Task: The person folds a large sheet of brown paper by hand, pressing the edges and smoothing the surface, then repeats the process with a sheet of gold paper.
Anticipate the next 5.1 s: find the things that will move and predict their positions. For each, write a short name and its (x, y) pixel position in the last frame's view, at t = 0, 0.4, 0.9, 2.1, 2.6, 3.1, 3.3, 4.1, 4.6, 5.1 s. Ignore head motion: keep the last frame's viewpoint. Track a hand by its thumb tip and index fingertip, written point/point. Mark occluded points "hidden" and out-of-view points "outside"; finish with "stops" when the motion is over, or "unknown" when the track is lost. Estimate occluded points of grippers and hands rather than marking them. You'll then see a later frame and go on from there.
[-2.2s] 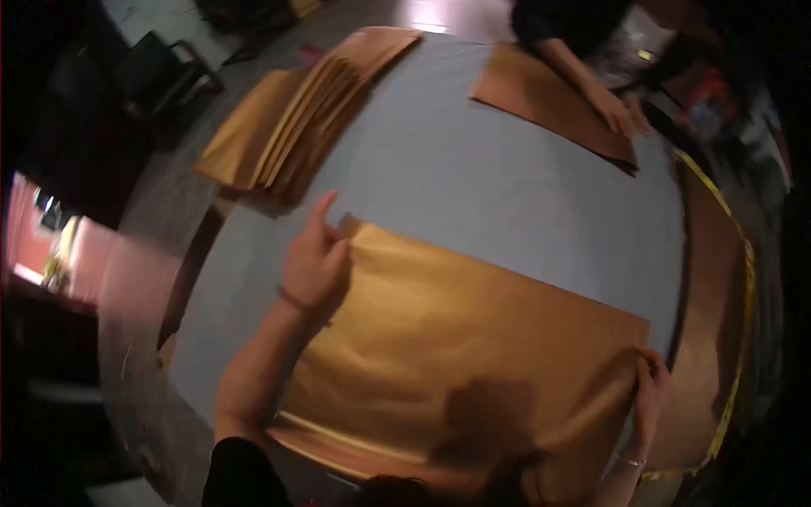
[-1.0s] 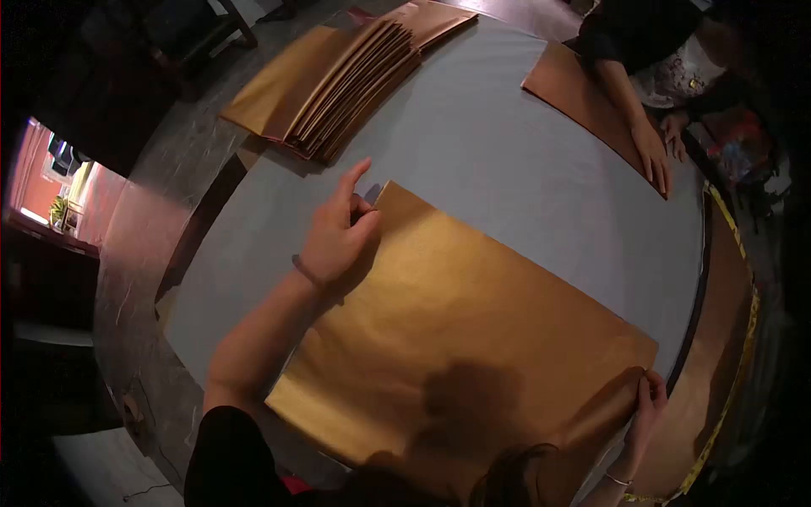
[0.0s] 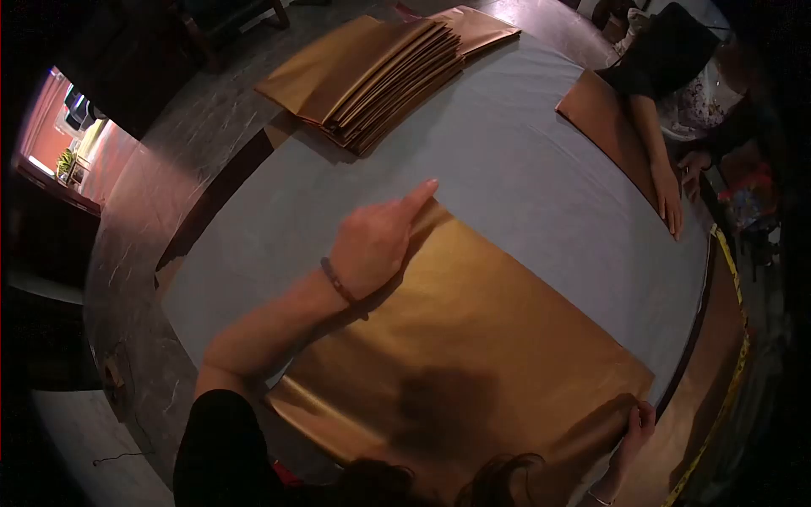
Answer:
large gold paper sheet: (461, 365) (468, 372) (471, 363) (462, 363) (509, 389) (524, 395) (524, 396) (487, 417) (476, 423) (457, 444)
left hand: (409, 228)/(429, 182) (434, 277)/(455, 256) (406, 244)/(421, 221) unknown
right hand: (637, 408)/(635, 404) (640, 408)/(638, 405) (641, 408)/(639, 409) (641, 404)/(639, 401) (637, 401)/(637, 394) (633, 404)/(634, 398) (630, 406)/(631, 398) (631, 407)/(630, 398) (629, 405)/(627, 396) (592, 472)/(595, 463)

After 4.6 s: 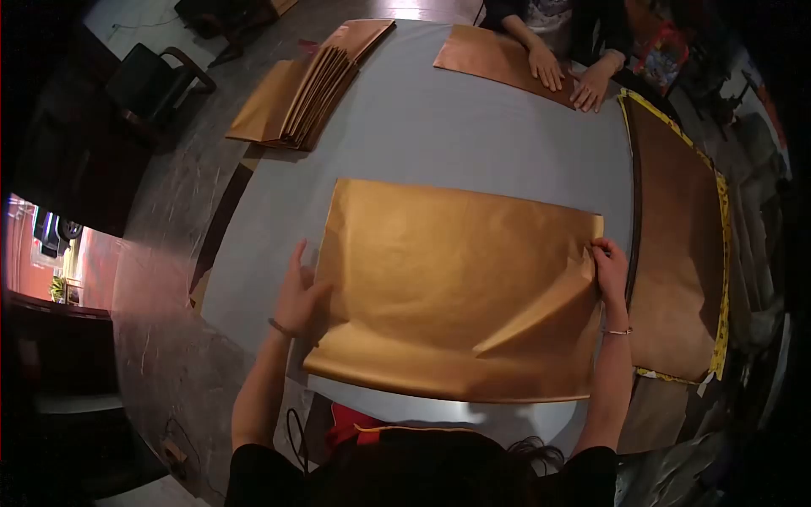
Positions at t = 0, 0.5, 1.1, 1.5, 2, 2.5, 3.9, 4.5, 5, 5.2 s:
large gold paper sheet: (456, 289) (454, 317) (442, 334) (436, 336) (437, 339) (461, 332) (470, 340) stops
left hand: (324, 281)/(303, 238) (331, 273)/(325, 223) (295, 334)/(282, 291) (293, 343)/(280, 295) (311, 309)/(304, 262) (359, 189)/(359, 183) (357, 191)/(355, 195) (360, 194)/(358, 192) stops
right hand: (595, 246)/(592, 241) (601, 322)/(601, 315) (600, 318)/(599, 310) (605, 317)/(604, 310) (600, 333)/(600, 325) (598, 336)/(599, 329) (612, 306)/(619, 298) stops

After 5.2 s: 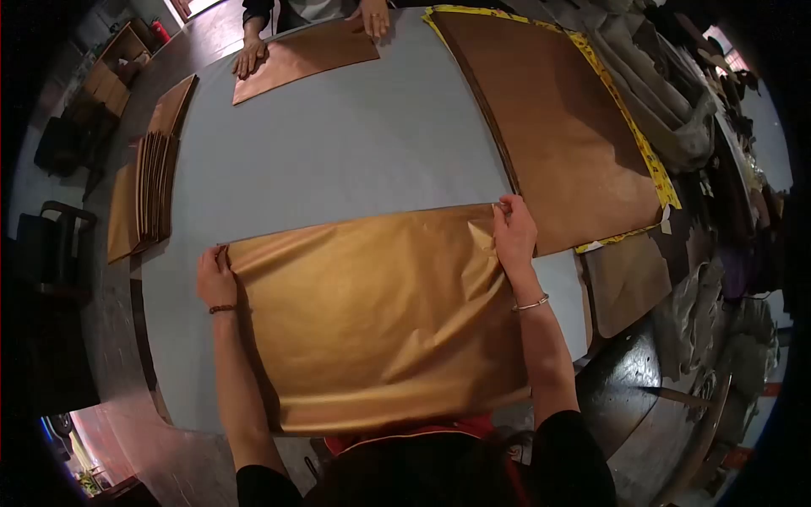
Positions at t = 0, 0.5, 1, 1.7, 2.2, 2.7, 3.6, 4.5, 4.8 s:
large gold paper sheet: (378, 323) (378, 320) (369, 321) (355, 321) (357, 315) (357, 317) (371, 318) (383, 320) (383, 321)
left hand: (220, 250)/(219, 250) (217, 251)/(212, 244) (217, 254)/(207, 244) (218, 257)/(201, 245) (216, 261)/(198, 242) (216, 260)/(195, 240) (223, 259)/(222, 256) unknown

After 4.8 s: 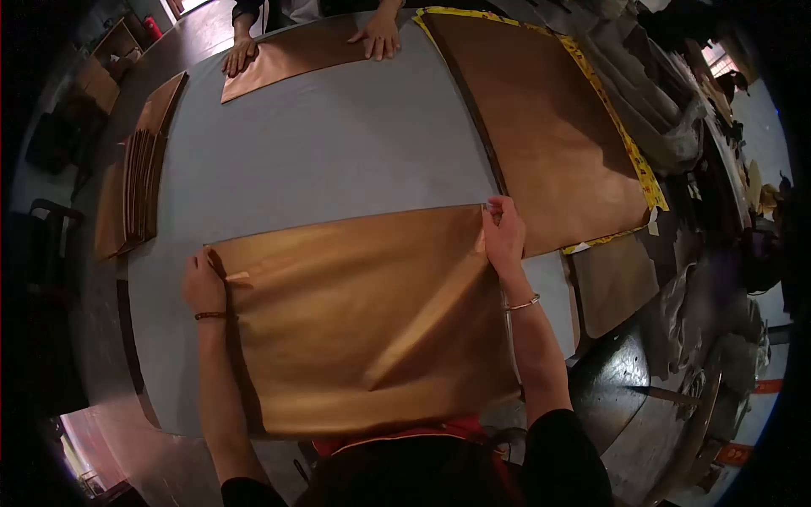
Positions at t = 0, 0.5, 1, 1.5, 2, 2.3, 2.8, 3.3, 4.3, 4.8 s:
large gold paper sheet: (370, 323) (369, 322) (361, 314) (367, 326) (368, 320) (367, 316) (350, 308) stops
left hand: (207, 261)/(207, 252) (259, 269)/(256, 251) (268, 288)/(261, 252) (270, 286)/(266, 252) (271, 286)/(267, 251) (272, 286)/(268, 251) (272, 287)/(267, 252) (271, 288)/(266, 254) (266, 283)/(257, 248) (323, 303)/(288, 267)
right hand: (487, 211)/(490, 203) (488, 210)/(491, 201) (489, 209)/(490, 200) (501, 269)/(515, 244) (512, 387)/(520, 359) (515, 356)/(528, 325) (337, 273)/(347, 230) (362, 252)/(382, 209) (341, 329)/(334, 283) (341, 329)/(333, 283)

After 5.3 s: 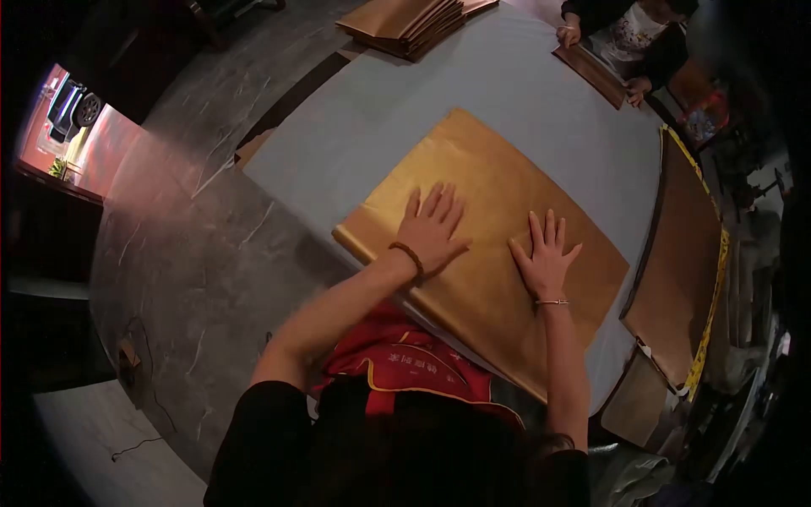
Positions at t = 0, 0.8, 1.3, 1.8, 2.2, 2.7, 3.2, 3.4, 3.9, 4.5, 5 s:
left hand: (465, 239)/(456, 194) (444, 317)/(462, 283) (472, 386)/(504, 381) (378, 253)/(376, 218) (401, 300)/(419, 264) (458, 360)/(491, 334) (500, 207)/(500, 171) (493, 154)/(482, 123) (478, 129)/(455, 101) (532, 217)/(540, 194) (528, 218)/(531, 186)

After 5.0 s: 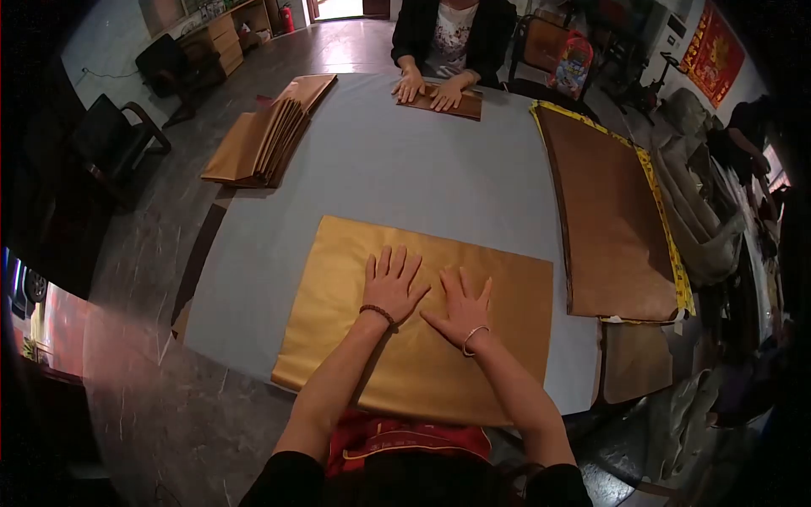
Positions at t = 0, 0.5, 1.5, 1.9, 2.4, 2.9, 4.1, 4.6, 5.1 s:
left hand: (425, 286)/(415, 255) (416, 298)/(411, 258) (429, 289)/(416, 255) (428, 289)/(416, 255) (424, 288)/(416, 253) (310, 295)/(288, 272) (318, 407)/(303, 383) (395, 413)/(413, 389) (400, 415)/(428, 403)
right hand: (424, 313)/(443, 271) (385, 260)/(404, 239) (407, 354)/(421, 320) (528, 388)/(560, 375) (419, 323)/(433, 287) (420, 322)/(435, 287) unknown

